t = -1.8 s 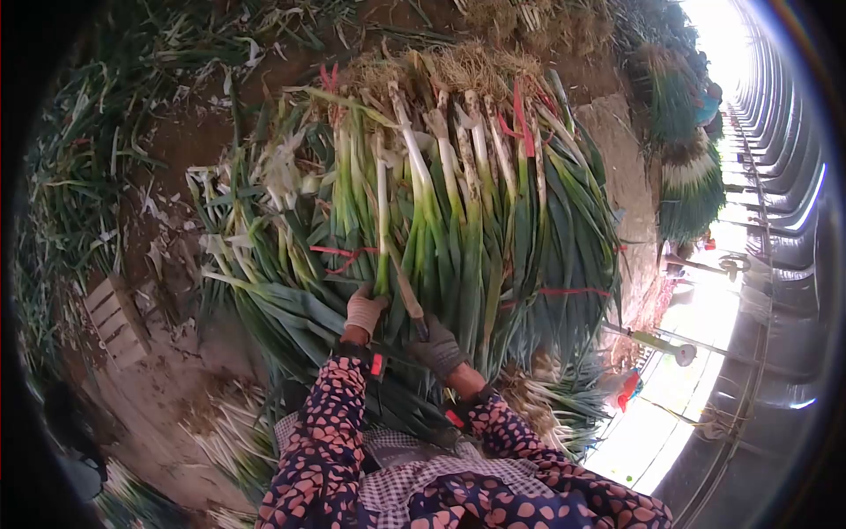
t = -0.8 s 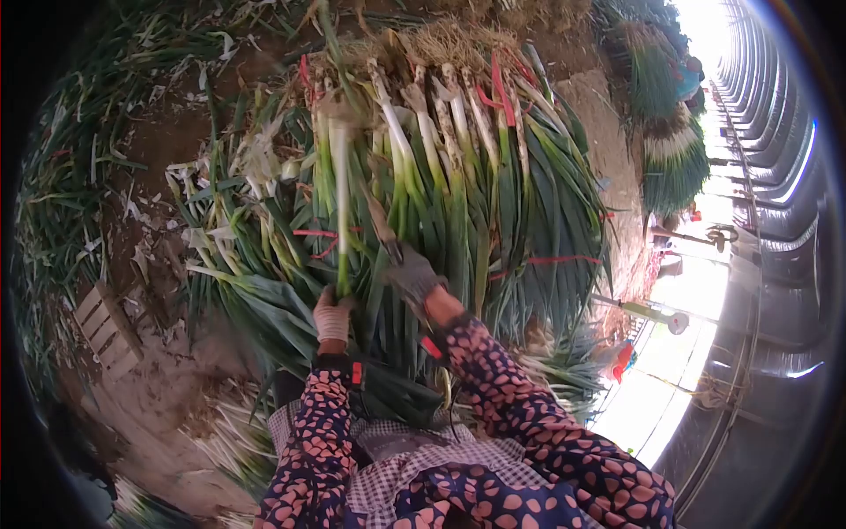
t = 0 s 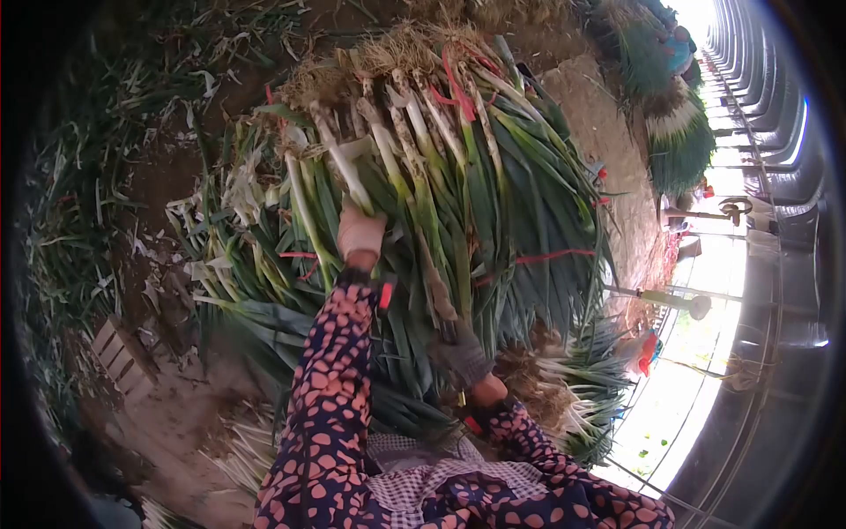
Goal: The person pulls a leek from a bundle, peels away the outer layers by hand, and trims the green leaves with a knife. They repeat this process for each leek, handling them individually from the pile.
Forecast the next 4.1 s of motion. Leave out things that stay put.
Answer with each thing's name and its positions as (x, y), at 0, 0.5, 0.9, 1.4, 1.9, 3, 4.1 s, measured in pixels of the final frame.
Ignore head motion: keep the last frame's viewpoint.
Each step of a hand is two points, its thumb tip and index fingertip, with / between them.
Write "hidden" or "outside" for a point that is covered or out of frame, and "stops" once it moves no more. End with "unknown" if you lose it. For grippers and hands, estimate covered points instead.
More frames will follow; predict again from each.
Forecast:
knife: (439, 294) (369, 268) (348, 222) (404, 329) (339, 243) (357, 311) (472, 305)
handful of white-stemmed leeks: (364, 205) (347, 254) (345, 249) (335, 274) (333, 264) (306, 270) hidden
left hand: (382, 213)/(353, 198) (361, 260)/(351, 242) (362, 255)/(349, 241) (346, 288)/(343, 269) (347, 275)/(343, 264) (314, 281)/(304, 272) (427, 231)/(415, 213)
right hand: (430, 346)/(439, 329) (379, 312)/(388, 284) (350, 265)/(363, 235) (416, 376)/(425, 349) (348, 293)/(363, 260) (373, 351)/(371, 322) (460, 350)/(474, 319)

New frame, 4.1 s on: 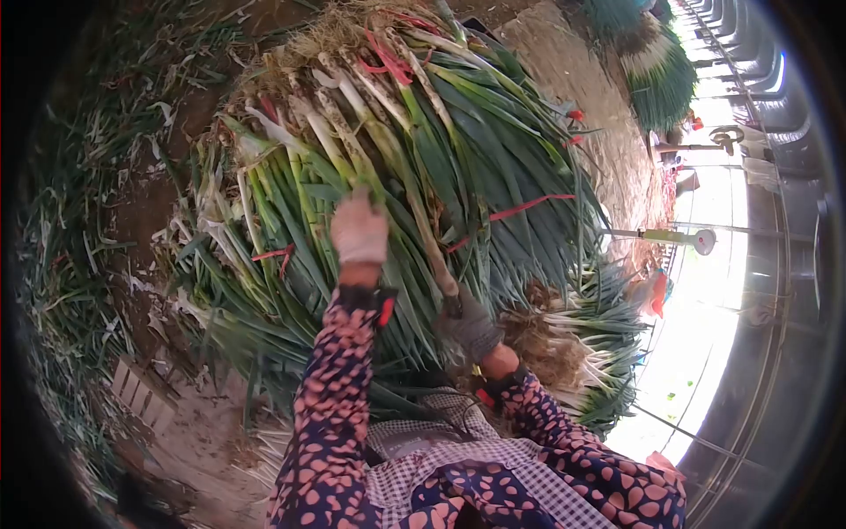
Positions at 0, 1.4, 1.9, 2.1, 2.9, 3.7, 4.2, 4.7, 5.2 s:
knife: (442, 274) (383, 309) (349, 278) (356, 277) (323, 283) (306, 252) (321, 295) (330, 301) (429, 269)
thick leek: (350, 176) (332, 257) (308, 257) (307, 246) (298, 293) (292, 302) (273, 321) (249, 321) (237, 301)
long leek: hidden hidden hidden hidden (353, 195) (353, 195) (353, 195) (353, 195) (336, 176)
left hand: (377, 206)/(362, 190) (337, 273)/(337, 263) (333, 272)/(308, 263) (332, 261)/(301, 249) (333, 303)/(280, 286) (304, 311)/(317, 311) (272, 316)/(301, 322) (266, 327)/(256, 321) (356, 189)/(335, 185)
right hand: (436, 323)/(447, 288) (402, 361)/(407, 324) (373, 322)/(377, 294) (377, 321)/(381, 291) (346, 314)/(352, 286) (327, 294)/(332, 265) (345, 327)/(344, 296) (357, 341)/(355, 310) (432, 332)/(435, 304)

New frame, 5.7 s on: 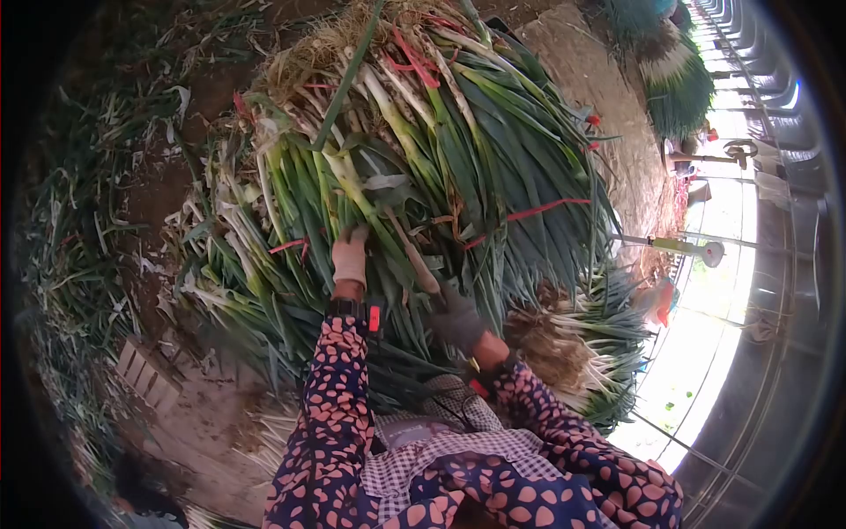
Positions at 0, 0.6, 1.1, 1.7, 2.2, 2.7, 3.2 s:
knife: (419, 264) (409, 289) (357, 205) (336, 198) (406, 271) (408, 246) (404, 282)
long leek: (361, 205) (364, 233) (360, 232) (352, 233) (275, 308) (214, 276) (214, 276)
thin leek: hidden hidden (340, 184) (340, 184) (340, 184) (335, 191) (173, 304)
left hand: (365, 231)/(361, 223) (367, 246)/(366, 236) (368, 239)/(361, 233) (371, 248)/(364, 244) (272, 317)/(252, 315) (346, 205)/(329, 199) (171, 290)/(173, 291)
right hand: (427, 319)/(436, 287) (427, 328)/(429, 299) (364, 243)/(373, 219) (346, 237)/(358, 211) (416, 321)/(422, 291) (410, 302)/(420, 268) (414, 333)/(422, 296)

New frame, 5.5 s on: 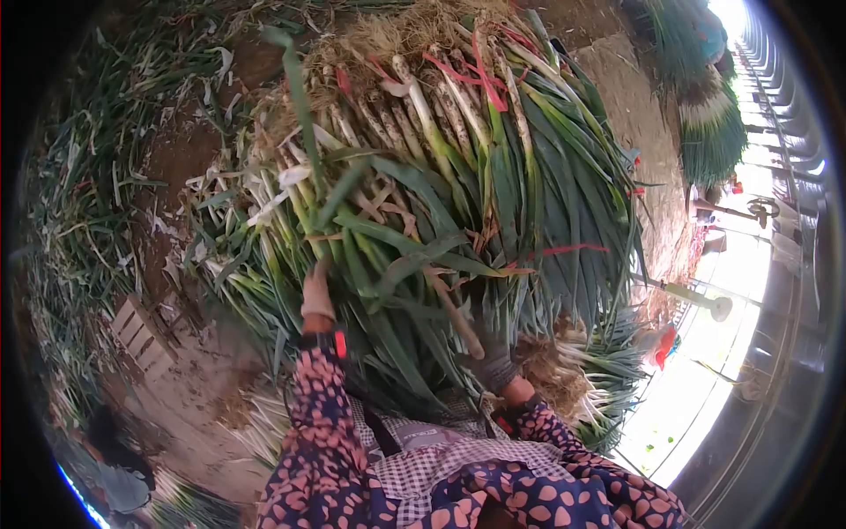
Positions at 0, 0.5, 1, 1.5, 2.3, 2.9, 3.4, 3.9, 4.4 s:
knife: (459, 320) (499, 283) (440, 338) (428, 307) (366, 193) (367, 192) (392, 255) (426, 308) (443, 301)
handful of leafy leeks: (330, 245) (389, 201) (361, 226) (372, 237) (370, 238) (364, 251) (349, 266) (282, 265) hidden
left hand: (327, 275)/(329, 255) (416, 225)/(401, 201) (379, 267)/(364, 234) (393, 266)/(382, 246) (396, 275)/(369, 260) (390, 289)/(363, 273) (358, 284)/(340, 255) (313, 284)/(285, 263) (341, 216)/(306, 219)
right hand: (460, 354)/(469, 322) (471, 319)/(482, 292) (445, 379)/(454, 357) (425, 349)/(441, 333) (361, 221)/(385, 200) (357, 229)/(382, 215) (393, 298)/(412, 281) (420, 352)/(435, 331) (436, 339)/(451, 314)

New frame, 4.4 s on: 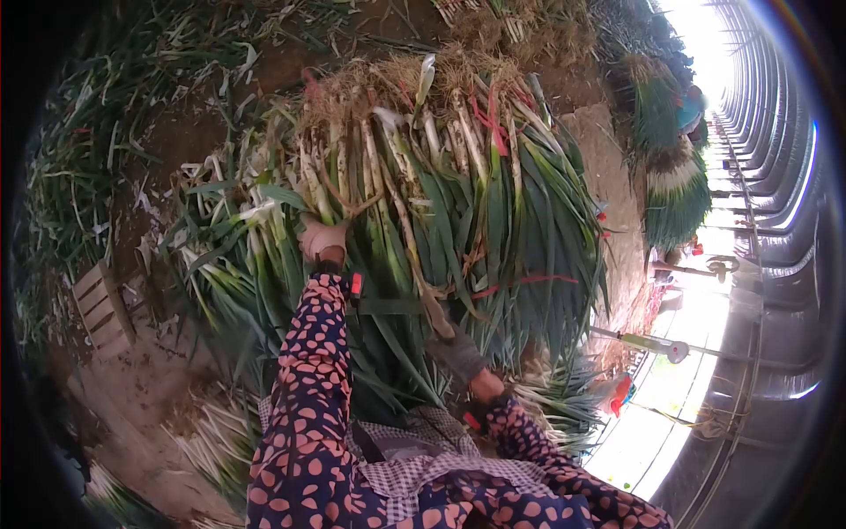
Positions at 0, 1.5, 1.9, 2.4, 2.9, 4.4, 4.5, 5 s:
knife: (434, 311) (457, 313) (431, 231) (415, 198) (398, 181) (408, 296) (408, 298) (451, 336)
leek with loose skin: hidden (439, 235) (424, 224) (406, 233) (401, 225) (295, 218) (272, 226) (272, 226)
pale-stemmed leek: hidden hidden hidden hidden hidden (351, 207) (351, 207) (405, 272)
left hand: (347, 221)/(311, 218) (422, 259)/(410, 247) (435, 251)/(407, 248) (413, 268)/(400, 243) (415, 274)/(392, 257) (300, 237)/(285, 225) (340, 237)/(321, 229) (406, 290)/(400, 261)
right hand: (426, 344)/(438, 326) (455, 343)/(465, 327) (437, 266)/(453, 252) (402, 230)/(416, 214) (390, 218)/(407, 213) (405, 329)/(417, 312) (406, 329)/(418, 313) (445, 371)/(452, 355)

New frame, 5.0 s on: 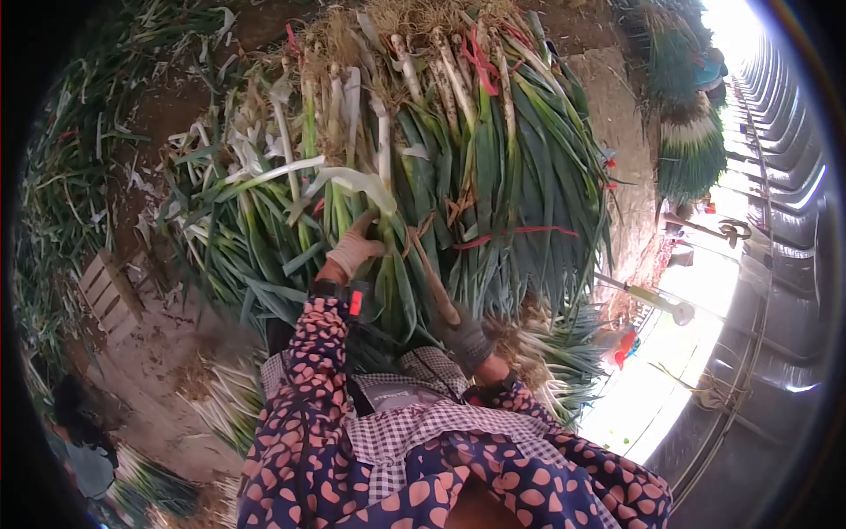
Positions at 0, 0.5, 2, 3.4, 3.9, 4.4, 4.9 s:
knife: (438, 291) (415, 294) (382, 232) (381, 222) (385, 235) (384, 222) (361, 176)
pale-stemmed leek: (387, 225) (376, 222) (359, 226) (244, 210) stops
handful of leeks with roots: hidden hidden hidden (321, 165) (341, 190) (345, 203) (341, 202)
left hand: (388, 243)/(383, 212) (382, 242)/(367, 219) (375, 254)/(341, 217) (330, 183)/(318, 168) (352, 211)/(333, 194) (355, 224)/(338, 204) (357, 223)/(341, 210)
right hand: (430, 328)/(440, 310) (415, 326)/(428, 303) (379, 264)/(397, 247) (375, 257)/(392, 241) (381, 274)/(396, 257) (378, 258)/(395, 238) (356, 201)/(375, 189)

